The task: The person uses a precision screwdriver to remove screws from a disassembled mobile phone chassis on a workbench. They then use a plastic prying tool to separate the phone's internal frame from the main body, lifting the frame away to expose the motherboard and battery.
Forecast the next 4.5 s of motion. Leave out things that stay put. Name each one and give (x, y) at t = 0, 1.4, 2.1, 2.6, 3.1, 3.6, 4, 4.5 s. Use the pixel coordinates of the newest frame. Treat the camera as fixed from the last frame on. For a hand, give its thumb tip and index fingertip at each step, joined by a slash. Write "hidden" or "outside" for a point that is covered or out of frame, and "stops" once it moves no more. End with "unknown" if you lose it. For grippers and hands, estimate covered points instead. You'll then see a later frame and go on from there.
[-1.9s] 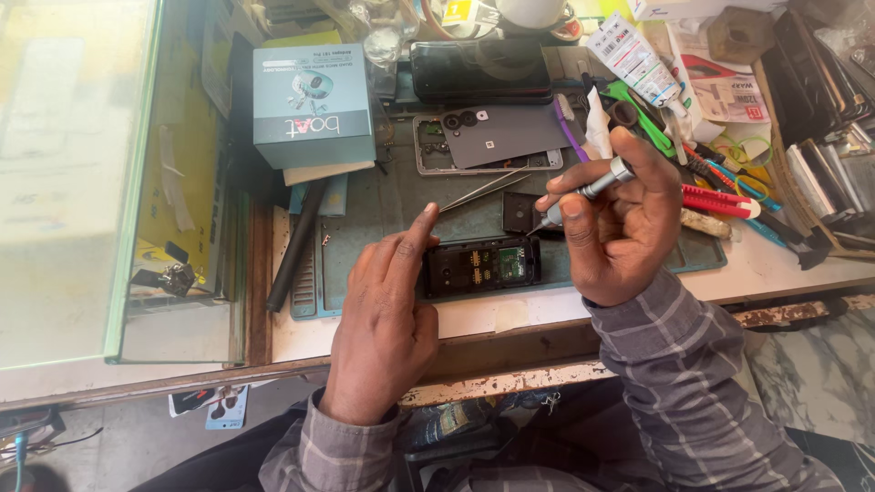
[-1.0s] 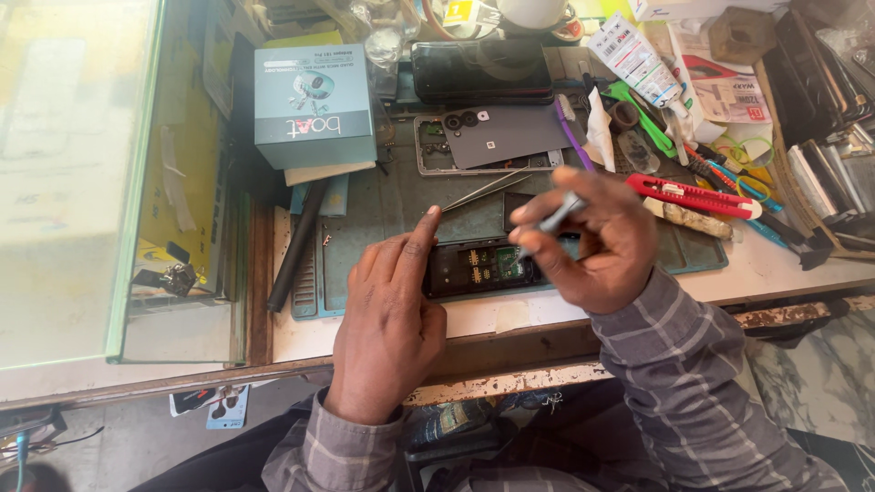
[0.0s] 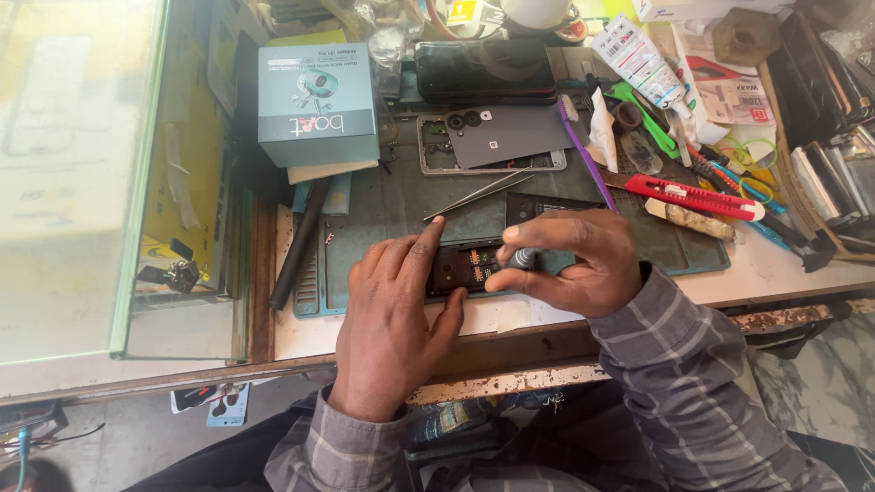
gray precision screwdriver: (522, 257) (521, 252) (519, 247) (519, 248) (516, 241) (526, 240) (579, 187) (601, 158)
right hand: (497, 288)/(513, 232) (539, 245)/(500, 212) (543, 242)/(501, 201) (545, 241)/(501, 200) (508, 265)/(503, 195) (528, 258)/(516, 186) (569, 200)/(617, 113) (580, 165)/(594, 152)

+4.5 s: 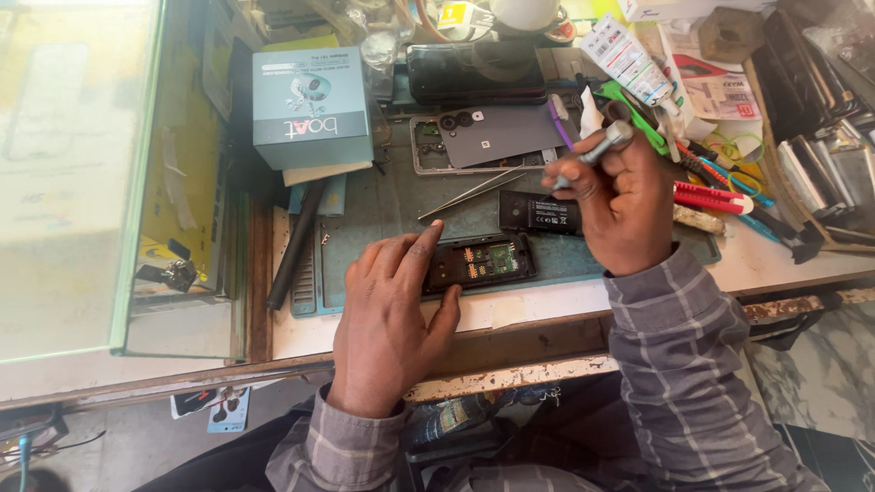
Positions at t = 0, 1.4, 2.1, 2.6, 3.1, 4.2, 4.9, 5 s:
gray precision screwdriver: (591, 156) (518, 204) (511, 206) (516, 203) (516, 205) (516, 216) (510, 211) (507, 206)
right hand: (570, 163)/(583, 150) (496, 223)/(514, 193) (490, 226)/(505, 196) (494, 224)/(508, 196) (503, 222)/(510, 162) (512, 227)/(507, 177) (495, 232)/(508, 162) (507, 226)/(510, 161)

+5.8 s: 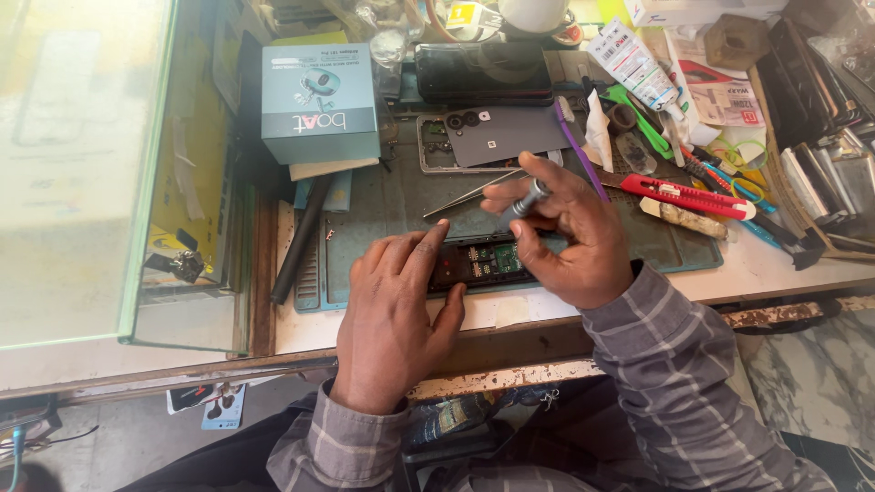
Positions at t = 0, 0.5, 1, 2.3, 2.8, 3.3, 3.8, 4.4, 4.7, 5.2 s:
gray precision screwdriver: (521, 206) (531, 204) (595, 184) (591, 247) (572, 262) (567, 261) (557, 245) (541, 248) stops
metal tweezers: (473, 194) (473, 194) (489, 190) (543, 230) (522, 246) (520, 247) (511, 239) (499, 239) stops
left hand: (455, 291)/(437, 220) (457, 285)/(434, 218) (442, 203)/(431, 205) (473, 282)/(460, 245) (466, 281)/(456, 245) stops
right hand: (516, 228)/(522, 158) (531, 222)/(544, 153) (589, 193)/(595, 138) (549, 256)/(527, 220) (541, 259)/(513, 233) (558, 247)/(511, 234) (554, 212)/(500, 215) (531, 226)/(502, 218) (523, 228)/(511, 218) (534, 227)/(491, 219)

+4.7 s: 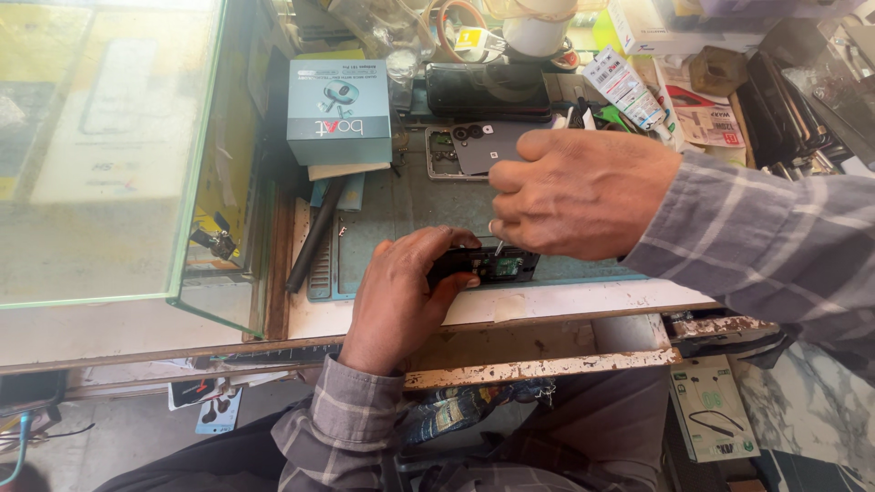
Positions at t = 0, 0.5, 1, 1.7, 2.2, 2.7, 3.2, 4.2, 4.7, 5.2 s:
right hand: (529, 229)/(518, 221) (539, 230)/(498, 222) (545, 224)/(501, 218) (543, 227)/(500, 216) (546, 225)/(503, 215) (540, 228)/(510, 217) (547, 222)/(504, 215) (535, 226)/(528, 220) (544, 227)/(517, 223) (541, 225)/(509, 215)

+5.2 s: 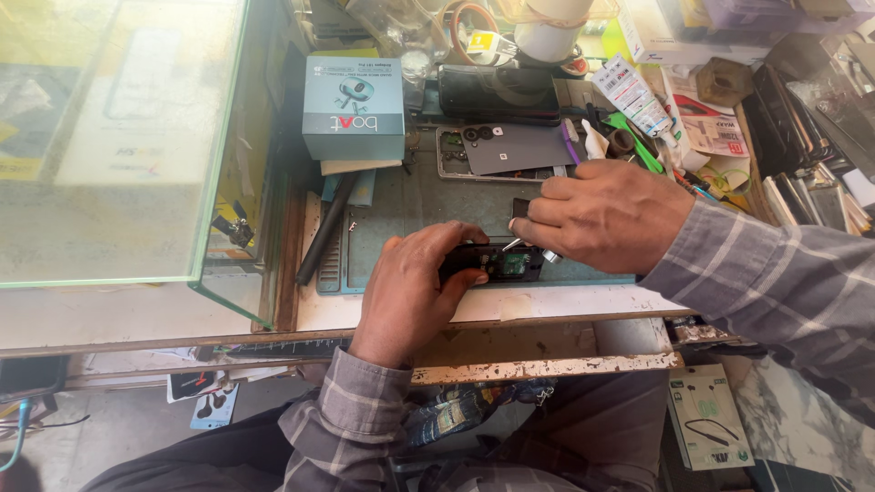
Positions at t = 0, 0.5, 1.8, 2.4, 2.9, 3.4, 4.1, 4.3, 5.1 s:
gray precision screwdriver: (552, 254) (556, 255) (641, 214) (539, 196) (553, 162) (497, 180) (454, 238) (453, 238) (450, 247)
metal tweezers: (518, 241) (520, 242) (626, 199) (531, 194) (514, 195) stops
left hand: (483, 276)/(477, 238) (484, 274)/(477, 236) (482, 269)/(468, 233) (488, 284)/(467, 232) (488, 287)/(468, 226) (458, 298)/(426, 235) (461, 300)/(419, 269) stops
right hand: (550, 228)/(520, 218) (561, 241)/(530, 233) (649, 222)/(622, 193) (528, 206)/(513, 193) (531, 188)/(522, 164) (481, 215)/(475, 185) (444, 260)/(441, 214) (445, 263)/(442, 216) (437, 283)/(428, 221)

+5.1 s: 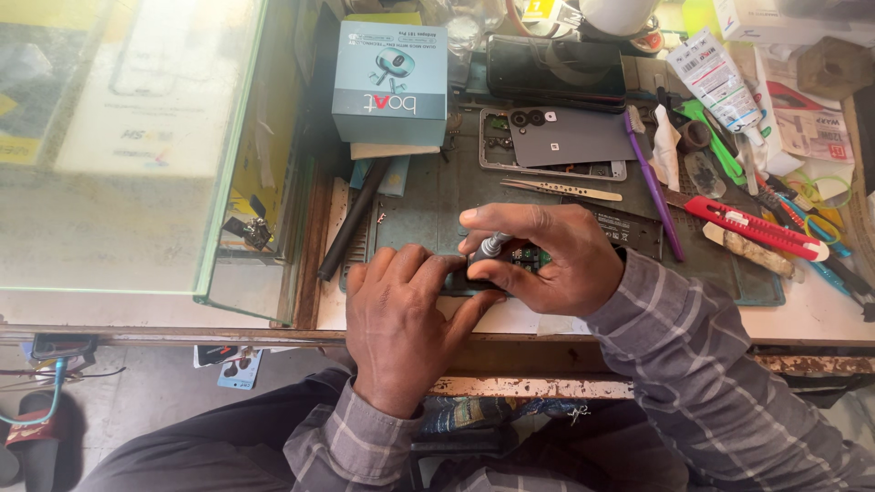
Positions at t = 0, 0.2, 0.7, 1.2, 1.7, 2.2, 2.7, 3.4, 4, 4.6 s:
gray precision screwdriver: (492, 246) (489, 253) (491, 244) (485, 245) (492, 256) (485, 264) (488, 263) (482, 250) (486, 250) (489, 245)
left hand: (497, 297)/(455, 267) (495, 297)/(456, 266) (492, 296)/(456, 268) (505, 312)/(464, 229) (488, 303)/(460, 256) (488, 301)/(456, 253) (491, 304)/(460, 244) (493, 305)/(459, 238) stops
right hand: (474, 281)/(470, 217) (474, 289)/(469, 225) (477, 269)/(462, 214) (473, 279)/(466, 212) (485, 281)/(464, 240) (482, 299)/(459, 242) (470, 287)/(451, 240) (485, 263)/(457, 221) (493, 259)/(461, 222) (495, 257)/(464, 217)

